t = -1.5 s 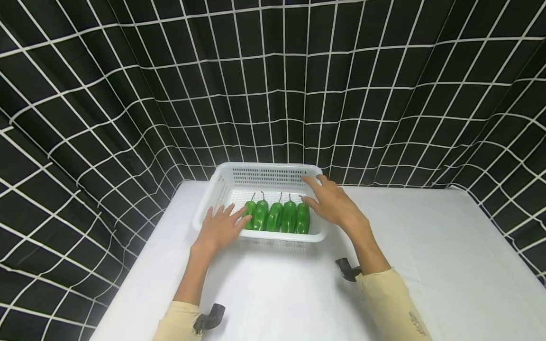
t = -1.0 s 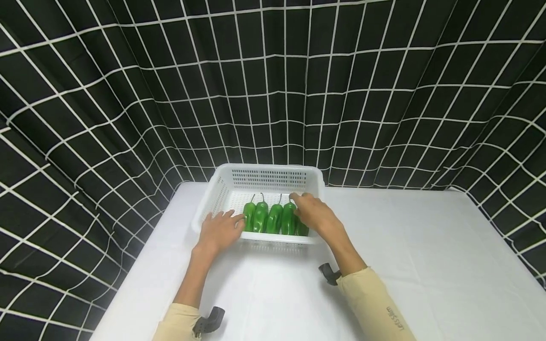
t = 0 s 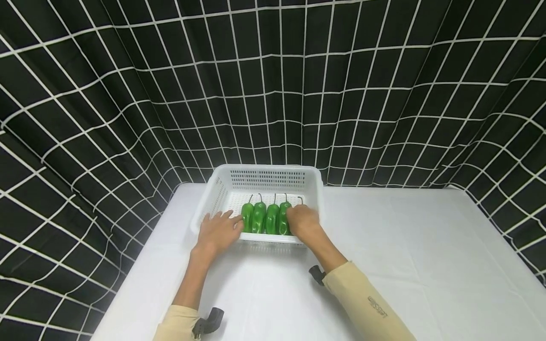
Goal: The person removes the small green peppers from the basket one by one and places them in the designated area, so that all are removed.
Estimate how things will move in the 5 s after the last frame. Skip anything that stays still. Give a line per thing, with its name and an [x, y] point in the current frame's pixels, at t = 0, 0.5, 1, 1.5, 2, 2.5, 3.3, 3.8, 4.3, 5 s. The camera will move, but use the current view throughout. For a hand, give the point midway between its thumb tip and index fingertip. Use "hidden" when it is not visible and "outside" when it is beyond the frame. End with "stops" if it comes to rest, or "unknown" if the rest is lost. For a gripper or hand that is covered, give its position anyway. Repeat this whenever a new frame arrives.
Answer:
small green pepper: [301, 221] [301, 220] [296, 211] [302, 196] [336, 186] [349, 204] [338, 214] stops
left hand: [246, 218] [246, 218] [246, 218] [246, 218] [244, 222] [244, 223] [244, 229] stops
right hand: [299, 223] [298, 220] [296, 210] [303, 192] [340, 179] [351, 196] [343, 205] [341, 207] [342, 211] [344, 207]

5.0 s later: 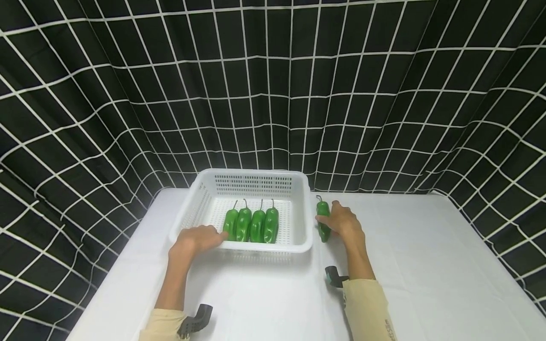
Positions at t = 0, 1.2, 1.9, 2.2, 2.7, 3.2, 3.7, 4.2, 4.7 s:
small green pepper: [271, 225] [271, 225] [271, 226] [273, 225] [275, 220] [278, 203] [311, 187] [338, 205] [339, 221]
left hand: [225, 239] [225, 237] [226, 238] [226, 237] [225, 238] [226, 236] [230, 227] stops
right hand: [332, 212] [272, 215] [277, 229] [277, 227] [277, 221] [277, 196] [310, 183] [341, 193] [341, 213]

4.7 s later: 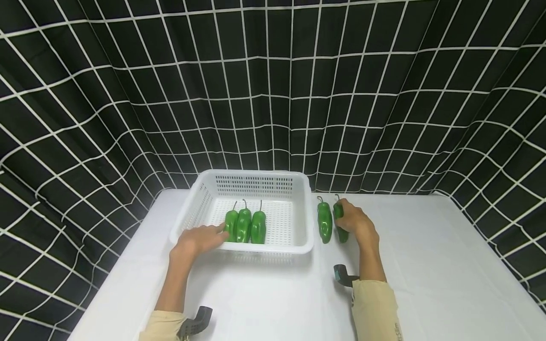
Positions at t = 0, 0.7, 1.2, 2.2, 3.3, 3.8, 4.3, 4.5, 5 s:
small green pepper: [258, 227] [258, 227] [258, 227] [258, 227] [268, 227] [271, 220] [275, 207] [280, 203] [292, 197]
right hand: [343, 214] [341, 212] [344, 206] [283, 203] [273, 237] [270, 223] [276, 210] [282, 205] [293, 198]

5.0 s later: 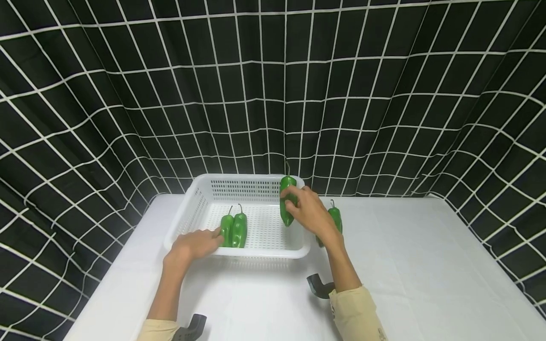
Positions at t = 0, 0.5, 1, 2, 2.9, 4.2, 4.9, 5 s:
small green pepper: [288, 200] [297, 195] [318, 192] [343, 200] [365, 198] [349, 228] stops
right hand: [289, 201] [300, 194] [326, 182] [361, 200] [379, 205] [359, 223] [362, 218] [361, 214]

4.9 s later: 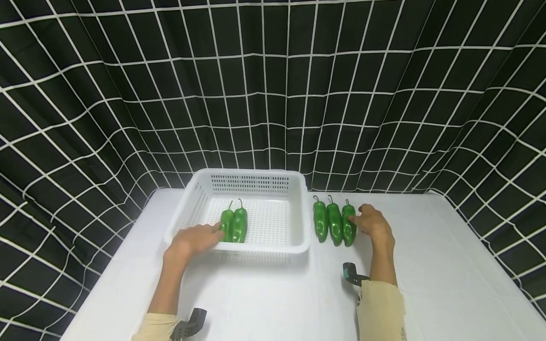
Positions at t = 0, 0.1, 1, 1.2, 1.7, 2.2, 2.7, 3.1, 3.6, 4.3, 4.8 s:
small green pepper: [240, 225] [240, 225] [240, 225] [240, 225] [240, 225] [242, 225] [251, 226] [256, 226] [260, 222] [276, 203] [296, 196]
right hand: [362, 215] [361, 211] [314, 189] [297, 194] [244, 213] [249, 229] [250, 226] [251, 230] [255, 229] [274, 208] [301, 198]

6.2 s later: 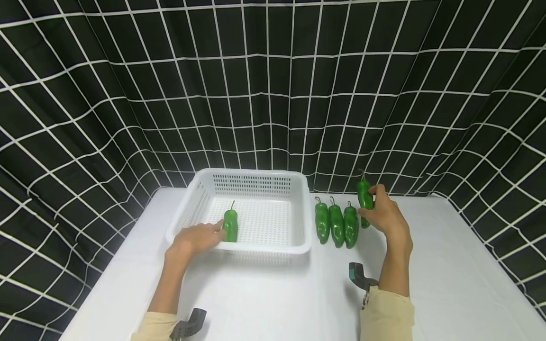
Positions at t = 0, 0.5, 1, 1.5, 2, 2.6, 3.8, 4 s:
small green pepper: [365, 202] [370, 218] [365, 225] stops
right hand: [371, 201] [375, 216] [372, 221] [370, 223] [373, 223] [371, 209] [259, 207] [242, 217]

